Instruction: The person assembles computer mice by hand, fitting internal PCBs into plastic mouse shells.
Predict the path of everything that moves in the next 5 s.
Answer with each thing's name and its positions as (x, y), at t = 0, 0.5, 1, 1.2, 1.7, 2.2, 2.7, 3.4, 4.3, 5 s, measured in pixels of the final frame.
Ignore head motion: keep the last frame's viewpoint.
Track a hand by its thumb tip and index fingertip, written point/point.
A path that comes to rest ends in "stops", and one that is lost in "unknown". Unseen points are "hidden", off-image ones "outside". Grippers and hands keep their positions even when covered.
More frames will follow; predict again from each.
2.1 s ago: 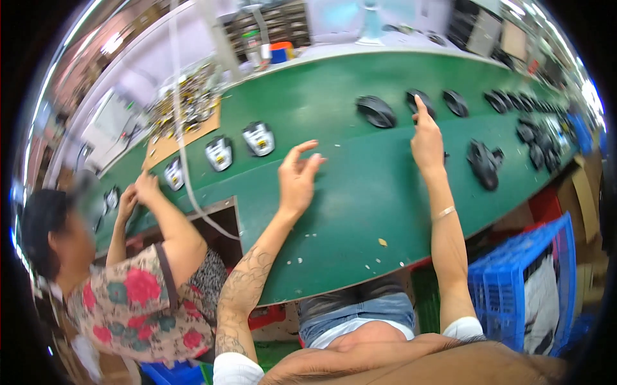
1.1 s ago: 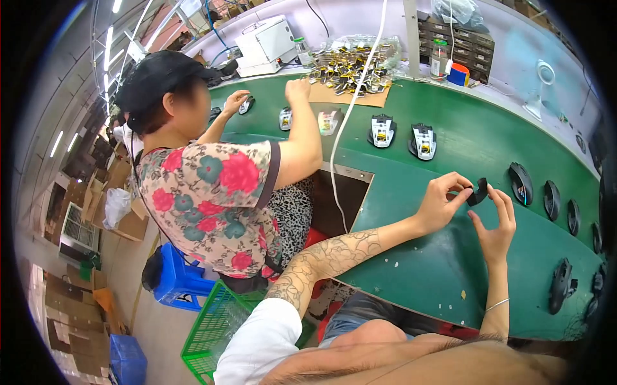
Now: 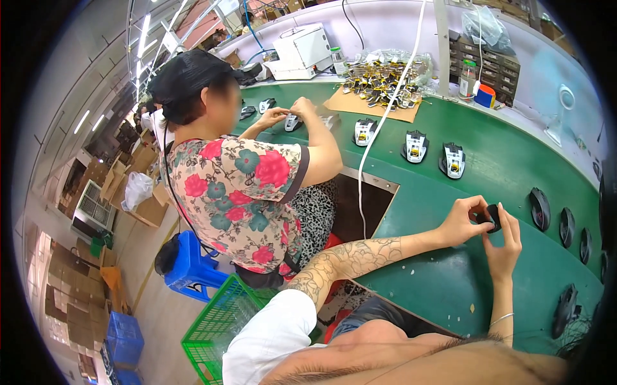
black mouse top cover: (490, 218) (489, 214) (500, 217) (504, 218) (503, 218) (513, 214) (520, 208) (492, 208) (481, 206) (482, 208)
mouse base with PCB: (451, 160) (451, 160) (451, 160) (451, 160) (451, 160) (451, 160) (483, 165) (482, 206) (476, 208) (477, 210)
left hand: (492, 229)/(488, 216) (488, 215)/(482, 197) (474, 192)/(469, 180) (461, 173)/(454, 168) (408, 178)/(407, 175) (468, 158)/(446, 152) (480, 174)/(465, 133) (470, 195)/(470, 188) (478, 209)/(471, 191) (475, 206)/(474, 192)
right hand: (489, 232)/(500, 203) (487, 228)/(498, 201) (497, 227)/(510, 202) (500, 228)/(514, 203) (496, 227)/(509, 203) (500, 223)/(516, 199) (500, 221)/(521, 197) (480, 228)/(503, 205) (490, 220)/(484, 215) (491, 218)/(484, 219)

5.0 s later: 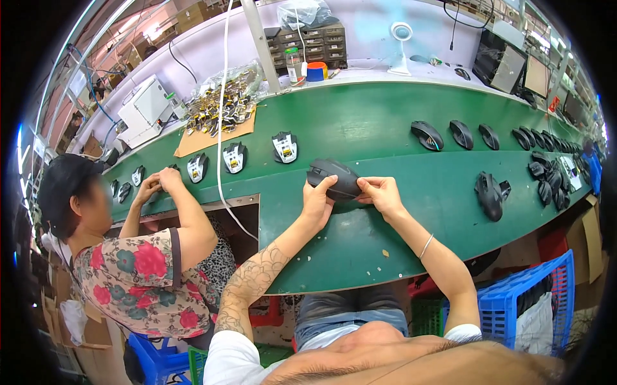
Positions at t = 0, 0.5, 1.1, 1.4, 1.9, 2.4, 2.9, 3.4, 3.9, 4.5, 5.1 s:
black mouse top cover: (336, 178) (338, 179) (358, 162) (396, 148) (393, 139) stops
mouse base with PCB: (333, 183) (335, 183) (354, 166) (394, 153) (392, 143) stops
black mouse top cover: hidden hidden hidden hidden hidden (493, 192) (494, 196) (363, 154) (354, 172) (351, 173) (345, 179)
left hand: (335, 177)/(330, 166) (306, 166)/(320, 169) (301, 161)/(321, 160) (309, 163)/(327, 155) (307, 162)/(326, 156) (313, 165)/(329, 157) (324, 171)/(336, 163) (333, 169)/(334, 158) (347, 177)/(354, 174) (340, 169)/(351, 169) (315, 161)/(331, 172)
right hand: (358, 178)/(353, 182) (359, 177)/(355, 181) (374, 164)/(370, 168) (406, 153)/(408, 154) (389, 163)/(398, 139) (463, 175)/(471, 168) (479, 177)/(481, 176) (374, 166)/(362, 146) (358, 182)/(356, 160) (358, 183)/(351, 170) (353, 189)/(344, 174)

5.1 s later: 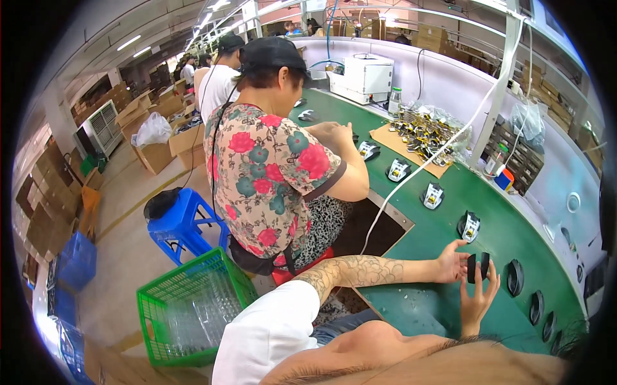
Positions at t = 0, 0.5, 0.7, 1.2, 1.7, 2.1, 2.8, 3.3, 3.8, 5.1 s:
black mouse top cover: (478, 268) (499, 262) (501, 264) (472, 220) (474, 220) (477, 226) (481, 231) (487, 245) (488, 248) (490, 258)
mouse base with PCB: (469, 227) (469, 227) (469, 227) (469, 227) (469, 227) (480, 226) (483, 231) (494, 241) (496, 247) (492, 260)
left hand: (464, 238)/(468, 256) (455, 212)/(453, 224) (461, 239)/(457, 240) (460, 233)/(454, 234) (464, 234)/(457, 236) (466, 237)/(459, 240) (466, 230)/(461, 230) (474, 252)/(473, 244) (474, 256)/(474, 242) (456, 223)/(464, 240)
right hand: (470, 280)/(479, 264) (483, 275)/(508, 256) (484, 278)/(507, 264) (463, 225)/(475, 225) (471, 224)/(474, 221) (466, 225)/(478, 226) (471, 242)/(488, 232) (467, 268)/(492, 250) (482, 268)/(480, 259) (489, 269)/(482, 265)

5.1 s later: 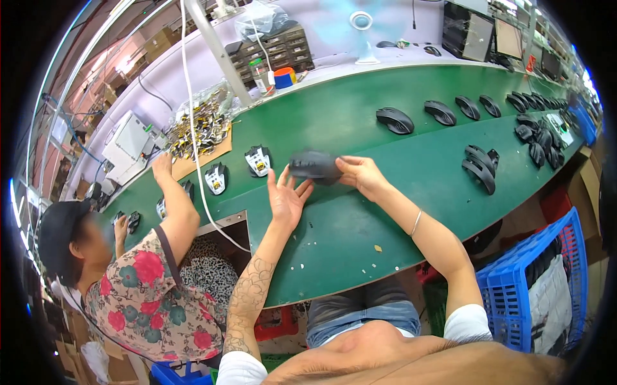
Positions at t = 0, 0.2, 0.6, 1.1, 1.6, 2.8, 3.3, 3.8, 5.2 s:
black mouse top cover: (316, 167) (360, 136) (368, 137) (362, 135) stops
mouse base with PCB: (314, 171) (359, 139) stops
black mouse top cover: hidden hidden hidden (479, 160) (494, 158) (338, 153) (325, 177) (321, 178) (275, 148)
left hand: (271, 170)/(295, 167) (266, 171)/(291, 164) (269, 173)/(292, 168) (262, 173)/(284, 168) (278, 167)/(293, 163) (322, 177)/(316, 167) (320, 176)/(332, 176) (304, 173)/(319, 174) (285, 168)/(301, 179)
right hand: (339, 159)/(333, 160) (372, 136)/(372, 138) (380, 138)/(388, 132) (426, 142)/(428, 133) (483, 158)/(483, 146) (357, 157)/(341, 129) (335, 184)/(325, 160) (329, 189)/(317, 172) (283, 154)/(285, 133)

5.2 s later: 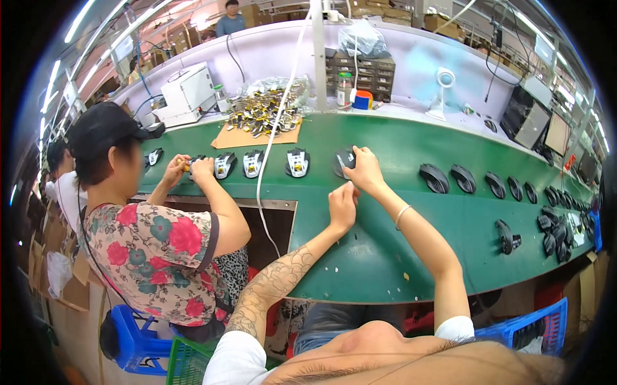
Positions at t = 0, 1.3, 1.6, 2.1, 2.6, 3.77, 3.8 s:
black mouse top cover: (346, 161) (347, 157) (348, 158) (365, 184) (366, 189) (401, 171) (402, 171)
mouse base with PCB: (343, 167) (347, 161) (347, 163) (362, 189) (365, 192) (403, 175) (404, 174)
left hand: (349, 182)/(357, 197) (350, 178)/(348, 177) (345, 172)/(338, 170) (368, 189)/(365, 183) (365, 191)/(364, 187) (354, 183)/(361, 183) (353, 184)/(359, 182)
right hand: (346, 168)/(354, 150) (343, 164)/(351, 156) (350, 169)/(356, 148) (388, 191)/(379, 189) (387, 193)/(380, 192) (414, 179)/(426, 179) (409, 178)/(424, 176)

